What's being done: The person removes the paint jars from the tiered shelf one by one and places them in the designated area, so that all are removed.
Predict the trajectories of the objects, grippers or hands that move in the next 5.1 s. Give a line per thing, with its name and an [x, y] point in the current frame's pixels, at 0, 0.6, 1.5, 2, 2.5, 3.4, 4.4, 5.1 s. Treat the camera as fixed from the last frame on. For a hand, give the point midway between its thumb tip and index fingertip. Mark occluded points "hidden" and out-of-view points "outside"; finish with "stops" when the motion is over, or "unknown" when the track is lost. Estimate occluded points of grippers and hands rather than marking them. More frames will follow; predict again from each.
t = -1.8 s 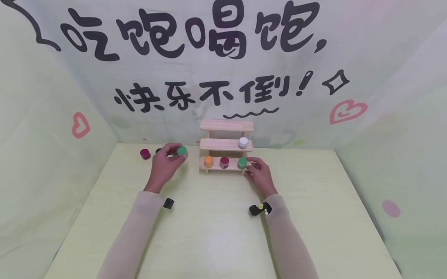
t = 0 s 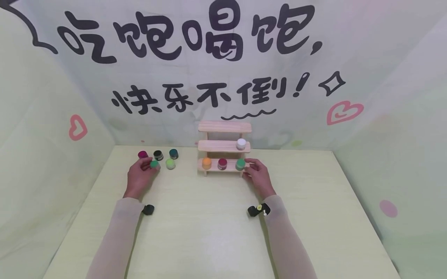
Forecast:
white paint jar: [241, 144] [241, 144] [241, 144] [241, 144] [241, 144] [240, 145] [217, 153] [185, 156]
left hand: [154, 163] [159, 152] [193, 142] [214, 142] [233, 143] [242, 144] [218, 152] [186, 154]

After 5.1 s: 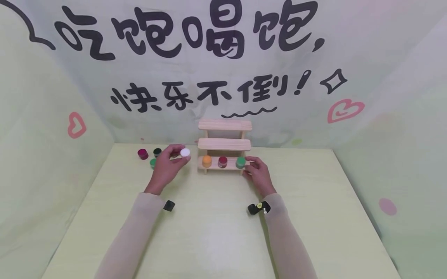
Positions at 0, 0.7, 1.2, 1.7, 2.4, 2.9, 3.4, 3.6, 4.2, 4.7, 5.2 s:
white paint jar: [185, 154] [156, 158] [139, 165] stops
left hand: [186, 153] [155, 157] [138, 162] [134, 166] [137, 162] [139, 159] [155, 158] [163, 159] [185, 158] [201, 158] [208, 160]

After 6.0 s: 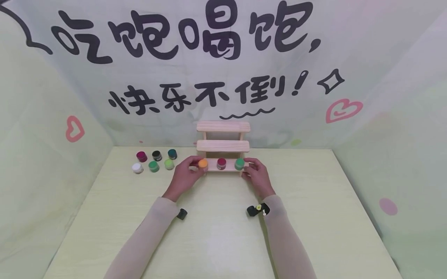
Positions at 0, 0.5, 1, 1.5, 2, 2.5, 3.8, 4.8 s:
orange paint jar: [203, 165] [185, 167] [172, 171] [166, 176] [165, 177] [166, 176] hidden [166, 177]
left hand: [204, 164] [186, 167] [173, 171] [166, 176] [166, 177] [166, 174] [192, 163] [220, 162]

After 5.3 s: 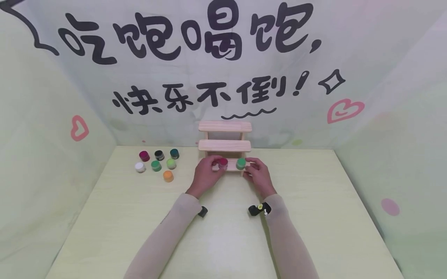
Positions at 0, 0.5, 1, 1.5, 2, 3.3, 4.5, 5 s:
red paint jar: [223, 164] [221, 164] [214, 169] [200, 173] [178, 171] [149, 177] stops
left hand: [225, 164] [223, 165] [215, 169] [200, 173] [179, 171] [148, 175] [148, 171] [161, 165]

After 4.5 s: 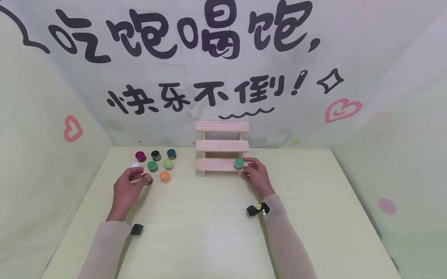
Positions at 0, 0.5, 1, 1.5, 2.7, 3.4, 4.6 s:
green-lidded paint jar: [239, 164] [239, 164] [239, 164] [239, 164] [239, 163] [238, 164] [209, 174]
left hand: [144, 172] [158, 166] [181, 163] [204, 161] [241, 161] [240, 164] [210, 174]

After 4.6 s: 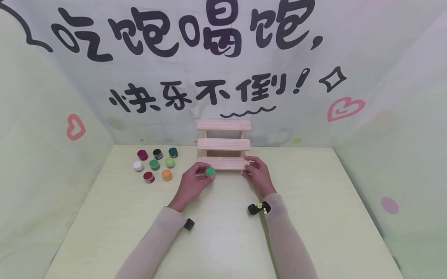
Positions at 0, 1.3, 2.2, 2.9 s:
green-lidded paint jar: [210, 173] [148, 171] [125, 178] [133, 177]
left hand: [212, 172] [148, 170] [123, 176] [130, 174]

